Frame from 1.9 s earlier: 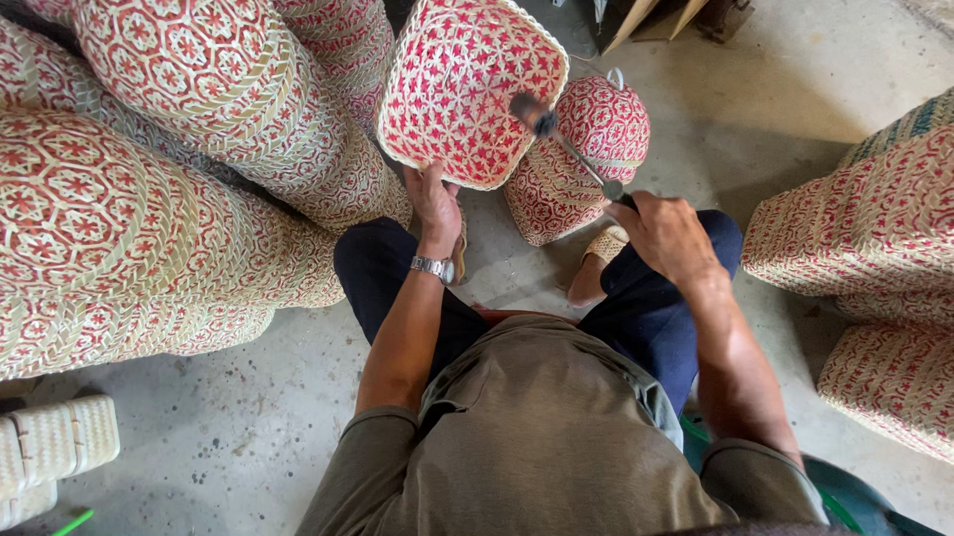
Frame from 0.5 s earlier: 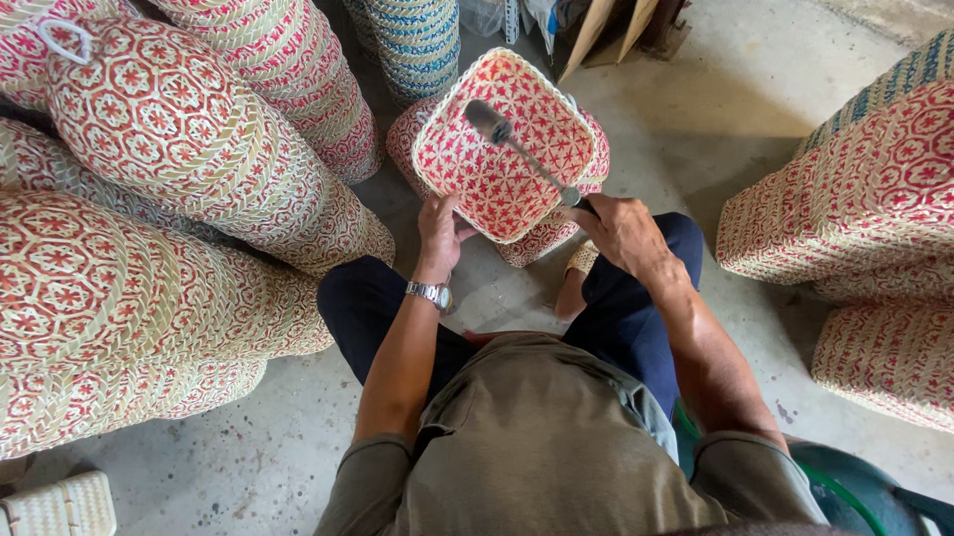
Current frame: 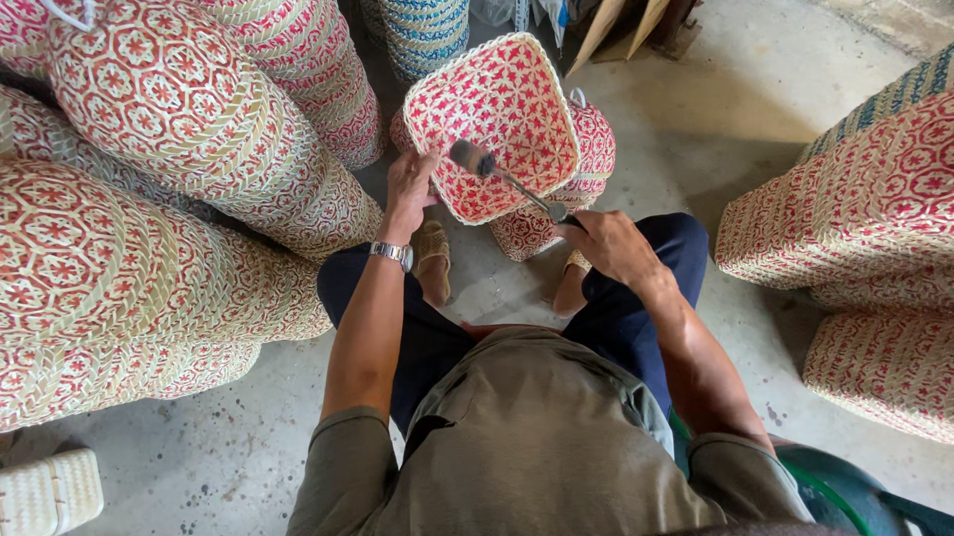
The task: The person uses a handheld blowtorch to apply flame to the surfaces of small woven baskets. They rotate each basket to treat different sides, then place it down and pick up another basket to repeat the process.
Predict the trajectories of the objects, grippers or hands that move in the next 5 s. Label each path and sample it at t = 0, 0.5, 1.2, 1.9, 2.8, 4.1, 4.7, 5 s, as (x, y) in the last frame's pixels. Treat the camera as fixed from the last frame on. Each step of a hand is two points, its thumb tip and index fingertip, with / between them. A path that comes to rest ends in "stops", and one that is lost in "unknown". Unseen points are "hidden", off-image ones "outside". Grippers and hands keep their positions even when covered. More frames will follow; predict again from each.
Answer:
handheld gas blowtorch: (522, 189) (537, 157) (629, 187) (601, 193) (582, 162) (611, 151) (622, 149) (601, 189)
small red-patterned woven basket: (492, 128) (494, 155) (462, 122) (455, 124) (453, 149) (426, 119) (429, 115) (425, 91)
left hand: (432, 152)/(434, 143) (439, 165)/(441, 161) (408, 83)/(412, 51) (447, 95)/(434, 67) (418, 133)/(422, 148) (337, 135)/(364, 120) (353, 141)/(376, 120) (355, 131)/(386, 109)
right hand: (565, 230)/(579, 231) (571, 215)/(591, 216) (674, 252)/(675, 284) (643, 246)/(648, 271) (627, 206)/(640, 233) (656, 201)/(661, 232) (667, 198)/(672, 227) (645, 233)/(654, 262)

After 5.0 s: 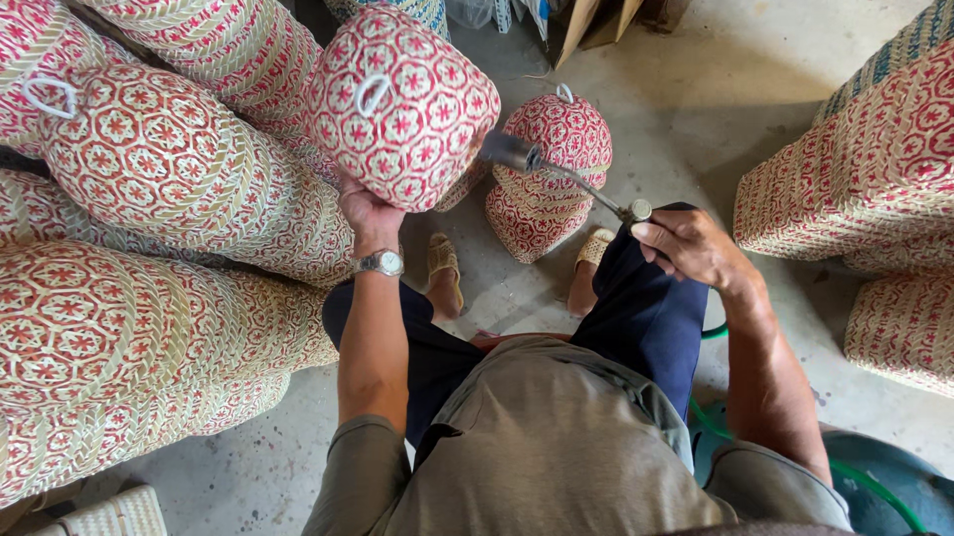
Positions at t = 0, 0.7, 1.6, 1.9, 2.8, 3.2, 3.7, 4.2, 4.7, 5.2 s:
handheld gas blowtorch: (587, 186) (614, 144) (591, 137) (579, 154) (543, 162) (567, 174) (599, 161) (583, 149) (675, 32) (615, 34)
small red-patterned woven basket: (401, 109) (407, 120) (430, 137) (414, 136) (408, 129) (392, 113) (402, 118) (418, 138) (394, 115) (410, 137)
left hand: (337, 159)/(364, 133) (320, 139)/(337, 119) (372, 136)/(382, 158) (351, 144)/(363, 153) (377, 148)/(382, 133) (343, 159)/(359, 142) (331, 155)/(345, 137) (364, 136)/(378, 138) (343, 140)/(358, 126) (367, 149)/(376, 139)
right hand: (637, 226)/(651, 253) (662, 197)/(674, 229) (632, 174)/(656, 200) (631, 200)/(655, 224) (591, 205)/(615, 221) (617, 215)/(635, 239) (644, 200)/(663, 229) (632, 179)/(647, 194) (697, 82)/(706, 107) (632, 67)/(645, 82)

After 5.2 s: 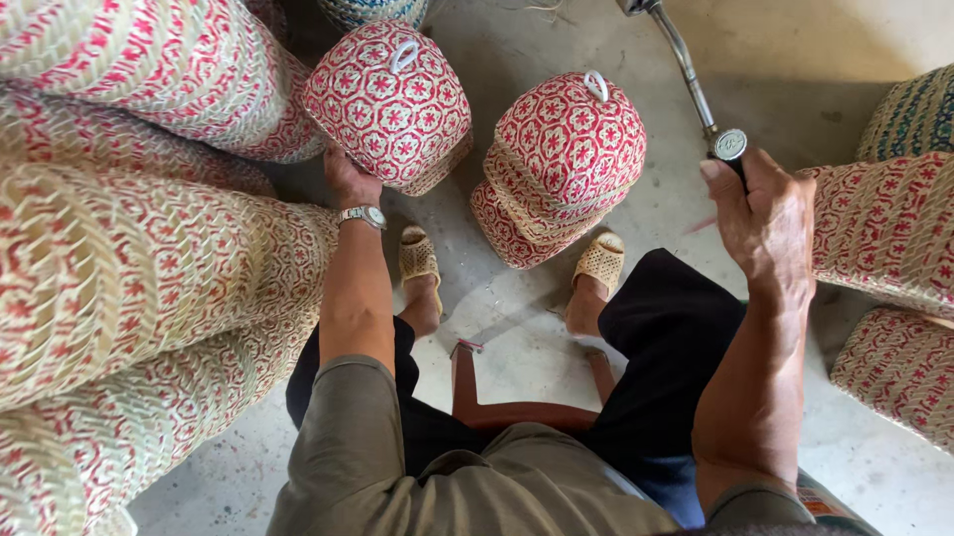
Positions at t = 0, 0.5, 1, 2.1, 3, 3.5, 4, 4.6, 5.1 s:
handheld gas blowtorch: (696, 92) (647, 83) (655, 72) (703, 62) (736, 170) (633, 230) (624, 258) (776, 253) (601, 245)
small red-patterned woven basket: (574, 137) (574, 137) (574, 137) (578, 164) (472, 240) (434, 261) (418, 267) (338, 246) (378, 256)
small red-patterned woven basket: hidden hidden hidden hidden (586, 286) (531, 297) (512, 303) (429, 263) (464, 278)
small red-patterned woven basket: hidden hidden hidden hidden (621, 291) (576, 299) (557, 303) (467, 257) (498, 272)
small red-patterned woven basket: hidden hidden hidden hidden (661, 361) outside outside outside outside
left hand: (329, 133)/(342, 114) (337, 128)/(317, 136) (411, 167)/(365, 133) (602, 134)/(608, 126) (355, 286)/(346, 266) (333, 323)/(326, 318) (319, 326)/(313, 323) (267, 330)/(258, 329) (277, 331)/(267, 332)
right hand: (710, 159)/(722, 177) (673, 162)/(688, 169) (672, 154)/(694, 163) (701, 145)/(720, 152) (699, 268)/(716, 256) (596, 314)/(622, 305) (599, 340)/(635, 328) (681, 308)/(709, 304) (599, 330)/(620, 310)

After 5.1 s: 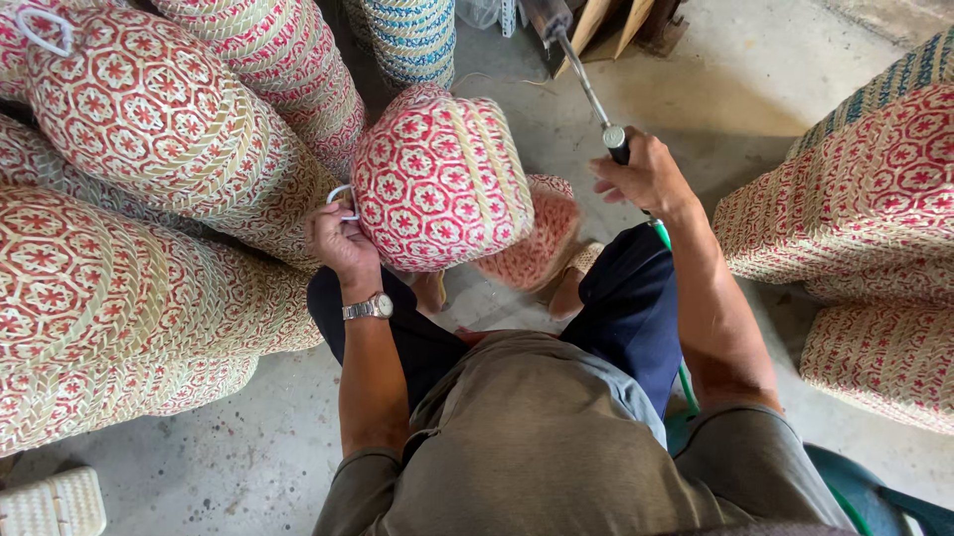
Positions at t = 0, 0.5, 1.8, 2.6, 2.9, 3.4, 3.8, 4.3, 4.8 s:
handheld gas blowtorch: (589, 89) (566, 82) (563, 115) (592, 97) (625, 96) (614, 88) (546, 120) (788, 97) (652, 83)
small red-patterned woven basket: (417, 185) (467, 204) (489, 240) (487, 197) (494, 176) (498, 253) stops
small red-patterned woven basket: (489, 179) (528, 201) (533, 235) (529, 199) (540, 185) (532, 187) (520, 259) (519, 264) (409, 210)
small red-patterned woven basket: (514, 171) (572, 200) (585, 244) (572, 207) (582, 202) (587, 204) (567, 267) (665, 175) (602, 147)
left hand: (338, 216)/(332, 210) (410, 207)/(415, 192) (495, 190)/(489, 161) (512, 251)/(460, 213) (506, 239)/(478, 197) (435, 221)/(423, 205) (553, 179)/(537, 133) (482, 217)/(469, 194) (360, 237)/(367, 228)
right hand: (594, 162)/(607, 156) (557, 164)/(568, 148) (575, 186)/(589, 168) (583, 163)/(599, 157) (603, 162)/(620, 153) (590, 149)/(609, 138) (555, 202)/(577, 187) (698, 156)/(718, 166) (622, 142)/(638, 124)

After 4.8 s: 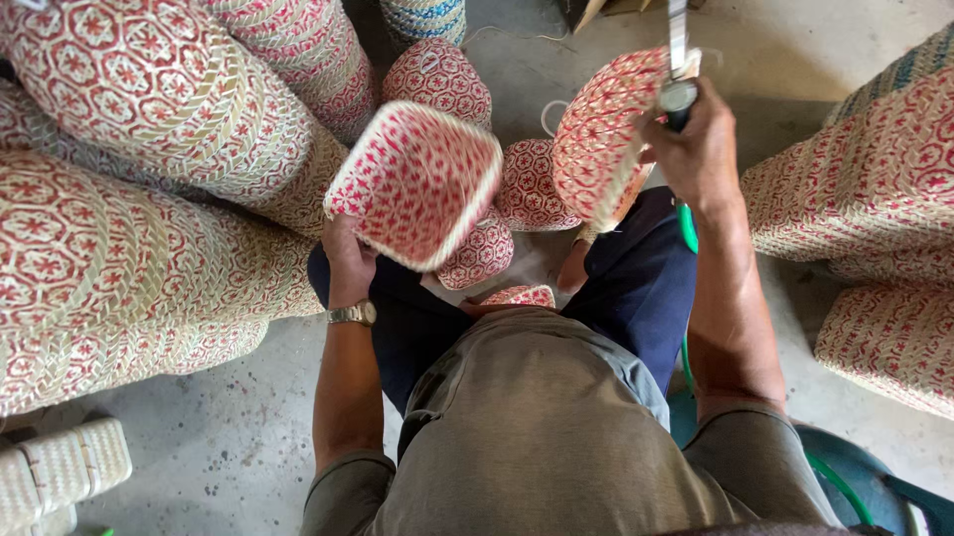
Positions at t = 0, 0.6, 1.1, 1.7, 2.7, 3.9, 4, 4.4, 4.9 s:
handheld gas blowtorch: (678, 52) (583, 135) (549, 179) (560, 144) (586, 124) (528, 112) (543, 123) (513, 133) (527, 176)
small red-patterned woven basket: (414, 185) (372, 100) (365, 81) (394, 95) (421, 106) (461, 118) (463, 114) (470, 101) (441, 93)
small red-patterned woven basket: (611, 137) (537, 300) stops
left hand: (363, 213)/(371, 203) (374, 178)/(366, 163) (371, 157)/(358, 145) (391, 174)/(374, 159) (364, 157)/(360, 141) (404, 158)/(399, 146) (408, 158)/(401, 145) (429, 161)/(419, 153) (421, 166)/(392, 161)
right hand: (641, 118)/(660, 98) (613, 198)/(634, 176) (584, 240)/(610, 236) (593, 201)/(622, 197) (613, 173)/(639, 191) (560, 173)/(588, 170) (568, 181)/(592, 176) (546, 185)/(570, 175) (555, 214)/(574, 206)

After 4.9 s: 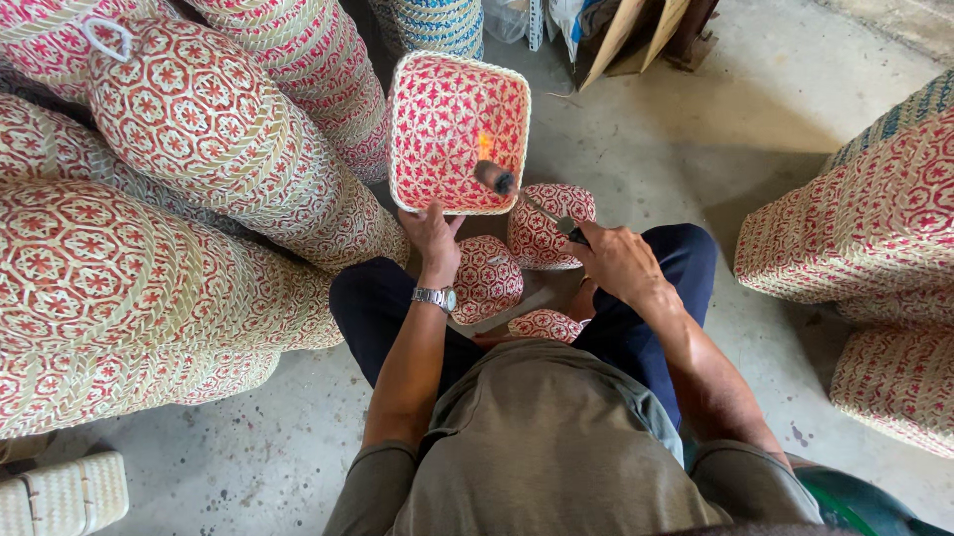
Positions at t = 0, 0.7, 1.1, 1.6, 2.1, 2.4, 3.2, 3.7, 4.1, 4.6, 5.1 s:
handheld gas blowtorch: (540, 208) (613, 102) (622, 100) (571, 124) (524, 187) (514, 178) (524, 204) (558, 180) (534, 170) (586, 182) (613, 204)
small red-patterned woven basket: (459, 134) (506, 152) (544, 160) (538, 221) (479, 157) (465, 162) (422, 147) (430, 144) (481, 152) (467, 169) (444, 158)
left hand: (438, 199)/(410, 194) (493, 226)/(485, 211) (485, 220)/(427, 206) (463, 204)/(454, 197) (446, 217)/(437, 204) (447, 230)/(417, 217) (436, 226)/(394, 216) (436, 217)/(397, 212) (457, 223)/(427, 202) (409, 196)/(398, 169) (369, 137)/(373, 114)
right hand: (566, 244)/(584, 237) (601, 177)/(626, 193) (627, 171)/(651, 166) (608, 186)/(628, 170) (553, 232)/(572, 225) (545, 228)/(569, 222) (561, 242)/(584, 238) (585, 239)/(610, 237) (565, 225)/(591, 224) (624, 233)/(644, 249) (661, 246)/(663, 272)

